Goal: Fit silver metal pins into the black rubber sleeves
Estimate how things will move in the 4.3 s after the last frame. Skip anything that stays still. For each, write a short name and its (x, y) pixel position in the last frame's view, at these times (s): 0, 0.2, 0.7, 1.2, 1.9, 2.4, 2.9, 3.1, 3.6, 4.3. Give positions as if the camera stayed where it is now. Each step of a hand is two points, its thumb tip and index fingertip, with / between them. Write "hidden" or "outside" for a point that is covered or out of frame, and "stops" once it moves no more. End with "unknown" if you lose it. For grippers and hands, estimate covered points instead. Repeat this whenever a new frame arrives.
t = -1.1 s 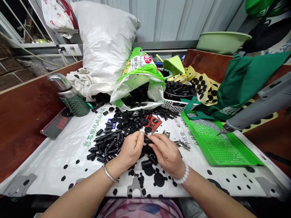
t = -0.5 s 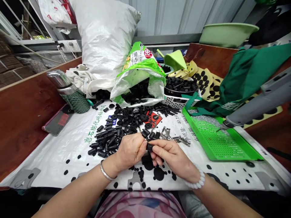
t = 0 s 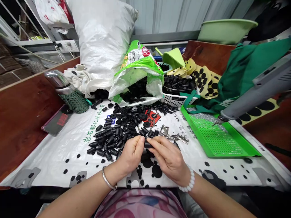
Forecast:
black rubber sleeve: (148, 144) (148, 146) (153, 149) (155, 151) (157, 150) (157, 151) (156, 152) (157, 153) (154, 155) hidden
left hand: (144, 138)/(141, 149) (150, 136)/(143, 147) (147, 145)/(145, 155) (152, 144)/(148, 152) (153, 147)/(152, 148) (149, 151)/(151, 151) (149, 153)/(154, 151) (149, 153)/(151, 153) (149, 155)/(152, 154) (139, 142)/(143, 137)
right hand: (153, 149)/(146, 139) (156, 152)/(146, 144) (155, 150)/(149, 147) (156, 152)/(151, 146) (163, 155)/(160, 145) (159, 153)/(155, 147) (159, 151)/(155, 152) (159, 155)/(155, 152) (157, 154)/(154, 158) (165, 131)/(164, 130)

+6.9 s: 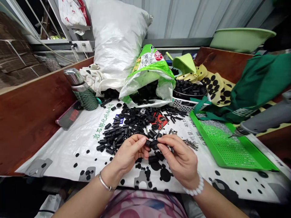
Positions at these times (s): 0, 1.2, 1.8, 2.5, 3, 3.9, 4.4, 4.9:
black rubber sleeve: (149, 144) (156, 150) (162, 150) (162, 150) (160, 151) (164, 157) (161, 158) (158, 159)
left hand: (147, 139)/(148, 141) (154, 153)/(153, 147) (158, 146)/(159, 148) (159, 151)/(161, 147) (155, 150)/(155, 151) (157, 154)/(161, 156) (154, 151)/(152, 160) (156, 148)/(150, 162)
right hand: (161, 146)/(157, 142) (162, 150)/(162, 156) (167, 156)/(167, 155) (167, 155)/(161, 147) (166, 155)/(160, 147) (166, 155)/(162, 167) (163, 163)/(159, 157) (164, 165)/(158, 158)

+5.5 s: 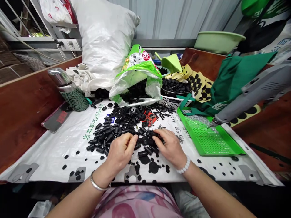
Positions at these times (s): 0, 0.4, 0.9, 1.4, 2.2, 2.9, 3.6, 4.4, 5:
black rubber sleeve: hidden hidden hidden (140, 107) (144, 132) (146, 140) (146, 142) (149, 141) (151, 144)
thin dark pin: hidden hidden hidden (163, 115) (152, 129) hidden hidden hidden hidden
left hand: (136, 136)/(134, 145) (133, 137)/(129, 145) (130, 128)/(127, 134) (142, 109)/(137, 110) (144, 137)/(145, 128) (146, 145)/(149, 137) (144, 146)/(148, 139) (148, 144)/(145, 139) (151, 148)/(150, 140)
right hand: (154, 136)/(152, 133) (158, 117)/(158, 116) (159, 116)/(160, 112) (161, 121)/(162, 116) (157, 132)/(152, 130) (152, 141)/(147, 139) (150, 141)/(150, 146) (157, 146)/(154, 139) (154, 149)/(153, 143)

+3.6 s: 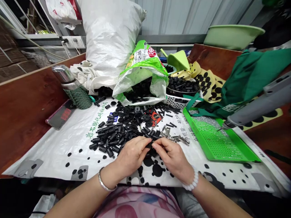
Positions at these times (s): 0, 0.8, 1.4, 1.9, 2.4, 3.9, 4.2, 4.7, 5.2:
black rubber sleeve: (151, 144) (154, 143) (156, 147) (155, 151) (153, 154) hidden hidden hidden hidden
thin dark pin: hidden hidden hidden hidden hidden hidden (173, 122) (175, 130) (174, 126)
left hand: (148, 148)/(153, 141) (154, 147)/(149, 141) (156, 152)/(155, 142) (151, 151)/(152, 148) (146, 148)/(144, 158) (133, 133)/(131, 128) (140, 134)/(140, 130) (141, 120)/(140, 119) (144, 111)/(143, 107)
right hand: (154, 143)/(154, 148) (163, 149)/(160, 141) (160, 152)/(158, 146) (162, 154)/(158, 147) (157, 159)/(152, 149) (171, 123)/(170, 122) (172, 123)/(174, 122) (176, 133)/(174, 131) (180, 132)/(176, 127)

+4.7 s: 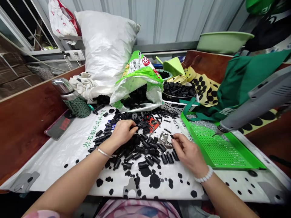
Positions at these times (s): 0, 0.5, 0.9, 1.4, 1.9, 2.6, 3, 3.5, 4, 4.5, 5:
black rubber sleeve: hidden hidden (137, 117) (145, 121) (155, 145) (154, 150) (153, 152) (154, 153) (155, 154) (156, 157) (153, 158)
thin dark pin: (172, 137) (171, 132) (171, 137) (170, 137) (161, 143) hidden hidden hidden hidden hidden hidden
left hand: (138, 127)/(137, 126) (141, 118)/(140, 114) (137, 121)/(136, 118) (145, 124)/(146, 119) (153, 149)/(157, 143) (152, 153)/(156, 147) (151, 156)/(156, 149) (152, 157)/(155, 150) (152, 157)/(153, 148) (150, 156)/(149, 158) (146, 150)/(143, 162)
right hand: (173, 141)/(171, 138) (177, 138)/(173, 134) (173, 140)/(169, 136) (175, 140)/(170, 137) (168, 149)/(160, 143) (161, 153)/(156, 149) (158, 153)/(156, 155) (160, 155)/(156, 151) (158, 160)/(156, 154) (159, 162)/(155, 155) (157, 163)/(152, 153)

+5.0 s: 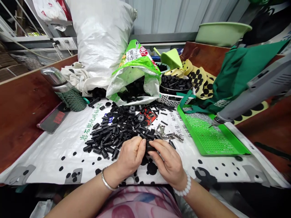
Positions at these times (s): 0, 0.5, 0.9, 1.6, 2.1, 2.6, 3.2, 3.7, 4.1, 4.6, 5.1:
black rubber sleeve: (150, 147) (151, 149) (151, 153) (150, 157) (150, 153) (147, 152) (148, 150) (142, 131) hidden hidden hidden
thin dark pin: hidden hidden hidden hidden hidden hidden hidden hidden (163, 122) (163, 122) (168, 134)
left hand: (143, 140)/(141, 151) (145, 143)/(143, 153) (147, 148)/(144, 155) (144, 150)/(142, 160) (145, 144)/(140, 157) (145, 142)/(141, 157) (143, 142)/(140, 153) (130, 135)/(129, 140) (126, 134)/(126, 140) (135, 114)/(137, 113) (139, 115)/(143, 111)
right hand: (154, 152)/(149, 142) (154, 152)/(148, 146) (153, 151)/(148, 154) (153, 156)/(146, 153) (153, 158)/(148, 150) (153, 157)/(147, 151) (147, 152)/(144, 146) (141, 135)/(141, 130) (163, 122)/(164, 125) (164, 124)/(164, 124) (172, 136)/(167, 133)

